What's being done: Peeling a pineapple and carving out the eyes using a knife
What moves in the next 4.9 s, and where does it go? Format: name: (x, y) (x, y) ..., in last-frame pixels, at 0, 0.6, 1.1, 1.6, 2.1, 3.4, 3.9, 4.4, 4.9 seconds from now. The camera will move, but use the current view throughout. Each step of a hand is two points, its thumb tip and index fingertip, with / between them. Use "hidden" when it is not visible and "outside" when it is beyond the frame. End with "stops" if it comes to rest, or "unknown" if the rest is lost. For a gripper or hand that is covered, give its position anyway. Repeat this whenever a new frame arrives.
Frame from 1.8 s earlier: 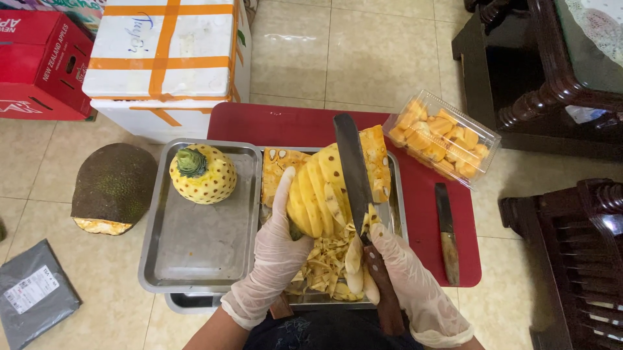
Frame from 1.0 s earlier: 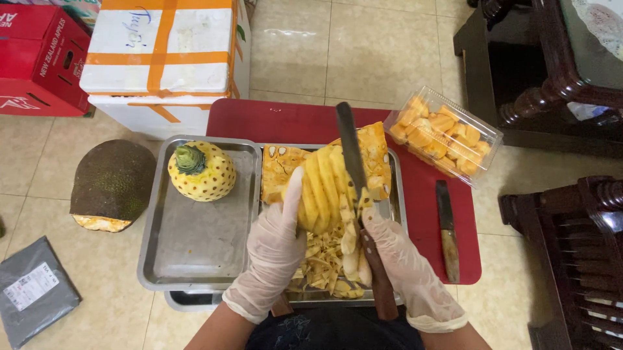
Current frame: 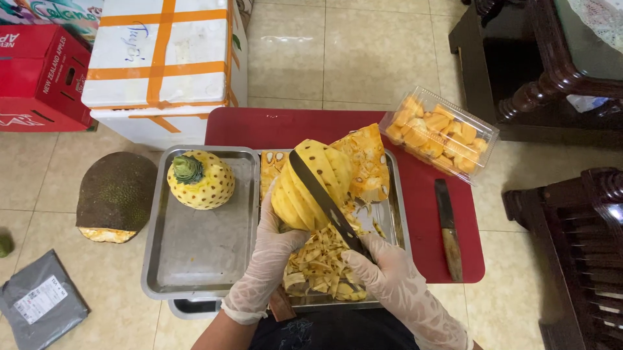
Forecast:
spiral-grooved peeled pineapple: (311, 186) (311, 188) (315, 194) (313, 193) (315, 195) (320, 204) (321, 207) (306, 191) (305, 195)
large dark knife with brown wooden handle: (350, 235) (347, 239) (349, 233) (345, 223) (364, 234) (357, 224) (361, 217) (371, 224) (379, 212)
left hand: (305, 237)/(282, 179) (308, 239)/(284, 182) (316, 234)/(280, 181) (310, 233)/(266, 182) (311, 250)/(296, 192) (318, 250)/(294, 191) (307, 253)/(286, 186) (286, 239)/(261, 180) (293, 238)/(249, 189)
right hand: (346, 253)/(343, 244) (342, 254)/(341, 245) (344, 248)/(340, 242) (339, 234)/(330, 238) (376, 237)/(349, 278) (365, 229)/(344, 267) (370, 214)/(348, 254) (369, 238)/(359, 264) (374, 225)/(352, 243)

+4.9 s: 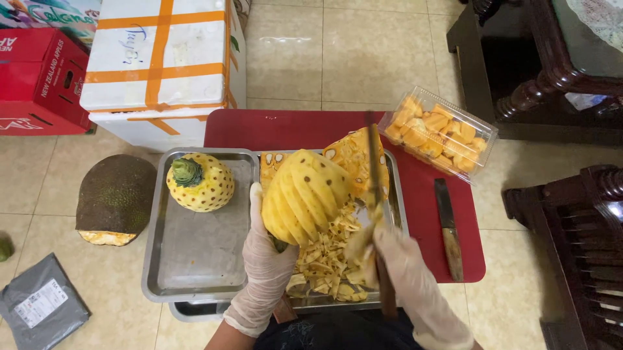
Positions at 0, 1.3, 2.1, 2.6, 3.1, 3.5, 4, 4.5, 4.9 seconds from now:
spiral-grooved peeled pineapple: (304, 197) (304, 198) (303, 201) (306, 205) (315, 209) (311, 208) (310, 210) stops
large dark knife with brown wooden handle: (379, 214) (365, 236) (350, 242) (347, 242) (340, 224) (358, 237) (354, 238) (355, 235) (356, 233)
left hand: (292, 241)/(248, 192) (307, 251)/(304, 225) (314, 248)/(305, 228) (317, 250)/(305, 225) (316, 252)/(309, 230) (312, 261)/(309, 241) (314, 262)/(309, 234) (322, 262)/(312, 233) (317, 257)/(312, 231)
right hand: (373, 227)/(352, 245) (364, 249)/(358, 248) (352, 261)/(349, 240) (346, 258)/(345, 242) (343, 245)/(346, 246) (371, 246)/(351, 283) (367, 247)/(349, 291) (364, 244)/(344, 284) (365, 239)/(348, 284)

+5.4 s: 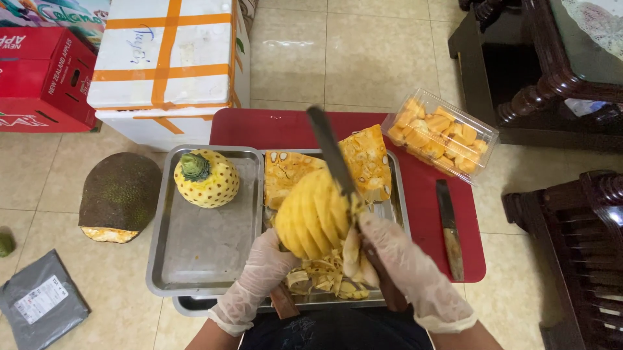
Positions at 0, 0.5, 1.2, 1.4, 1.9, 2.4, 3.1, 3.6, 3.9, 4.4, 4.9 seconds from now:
spiral-grooved peeled pineapple: (313, 214) (309, 204) (304, 211) (297, 211) (299, 210) (313, 219) (312, 208) (311, 216) (315, 220) (308, 218) (305, 219)
large dark knife with brown wooden handle: (356, 209) (364, 247) (357, 252) (352, 252) (347, 238) (348, 222) (373, 226) (368, 225) (368, 225) (368, 237) (358, 256)
left hand: (312, 246)/(309, 233) (306, 257)/(309, 242) (303, 262)/(297, 248) (280, 220)/(295, 229) (293, 240)/(284, 216) (298, 262)/(291, 238) (295, 282)/(289, 257) (298, 282)/(294, 259) (300, 251)/(296, 232) (300, 250)/(298, 234) (304, 249)/(297, 224)
right hand: (366, 208)/(355, 247) (360, 262)/(362, 266) (358, 271)/(360, 262) (357, 272)/(350, 250) (351, 258)/(363, 281) (351, 243)/(354, 264) (388, 223)/(365, 274) (386, 225)/(368, 283) (384, 221)/(369, 279) (382, 271)/(374, 274) (360, 275)/(356, 257)

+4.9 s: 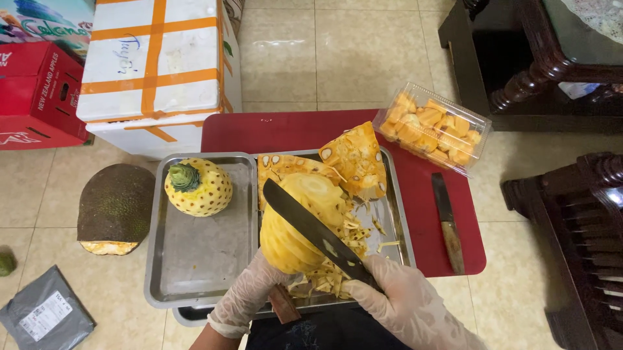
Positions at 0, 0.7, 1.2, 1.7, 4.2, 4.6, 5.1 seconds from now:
spiral-grooved peeled pineapple: (301, 223) (305, 220) (294, 227) (288, 231) (307, 239) (304, 225) (295, 228)
large dark knife with brown wooden handle: (349, 262) (360, 251) (355, 272) (356, 279) (359, 240) (383, 220) (367, 251)
left hand: (301, 252)/(293, 227) (283, 227)/(308, 230) (294, 282)/(300, 258) (283, 291)/(288, 289) (285, 348)/(294, 338) (310, 277)/(305, 259) (293, 284)/(300, 283)
right hand: (350, 283)/(348, 262) (368, 283)/(363, 287) (360, 298)/(362, 281) (370, 308)/(370, 316) (376, 237)/(360, 300) (398, 226)/(377, 271) (370, 257)/(370, 295)

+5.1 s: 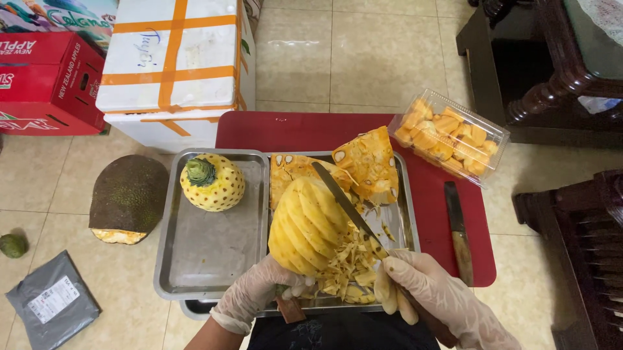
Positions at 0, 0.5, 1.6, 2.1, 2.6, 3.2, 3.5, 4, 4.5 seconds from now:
spiral-grooved peeled pineapple: (308, 226) (310, 226) (315, 229) (319, 235) (322, 238) (272, 242) (190, 264) (191, 248) (205, 239)
large dark knife with brown wooden handle: (382, 253) (392, 253) (369, 250) (366, 241) (365, 236) (414, 231) (411, 240) (419, 247) (409, 245)
left hand: (303, 281)/(310, 281) (292, 286)/(297, 274) (318, 270)/(312, 249) (316, 286)/(313, 257) (312, 286)/(311, 264) (270, 288)/(263, 266) (173, 293)/(174, 286) (163, 258)/(160, 253) (184, 233)/(188, 228)
right hand: (385, 259)/(382, 297) (390, 259)/(391, 293) (382, 243)/(363, 297) (378, 236)/(360, 287) (373, 227)/(358, 280) (419, 239)/(401, 262) (415, 248)/(403, 269) (422, 255)/(410, 278) (407, 257)/(388, 272)

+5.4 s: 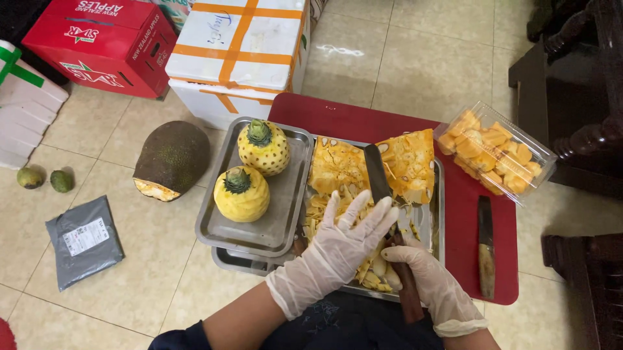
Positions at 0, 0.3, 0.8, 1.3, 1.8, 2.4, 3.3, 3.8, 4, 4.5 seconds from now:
peeled pineapple dotted with brown eyes: (263, 149) (263, 149) (263, 149) (263, 149) (263, 149) (263, 149) (246, 134) (271, 144) (303, 136) (380, 153)
large dark knife with brown wooden handle: (391, 230) (391, 236) (406, 233) (400, 232) (400, 228) (412, 227) (421, 234) (446, 234) (452, 231) (403, 257)
left hand: (372, 232)/(394, 213) (376, 242)/(393, 218) (342, 241)/(361, 203) (368, 239)/(376, 212) (381, 243)/(394, 205) (363, 239)/(368, 232) (277, 165)/(279, 127) (263, 130)/(259, 121) (264, 126)/(265, 134) (324, 168)/(331, 164)
right hand: (383, 255)/(379, 269) (383, 259)/(377, 273) (395, 256)/(383, 252) (393, 249)/(400, 237) (390, 244)/(402, 235) (407, 245)/(420, 234) (413, 246)/(418, 237) (439, 247)/(433, 241) (449, 238)/(421, 242) (405, 279)/(389, 290)

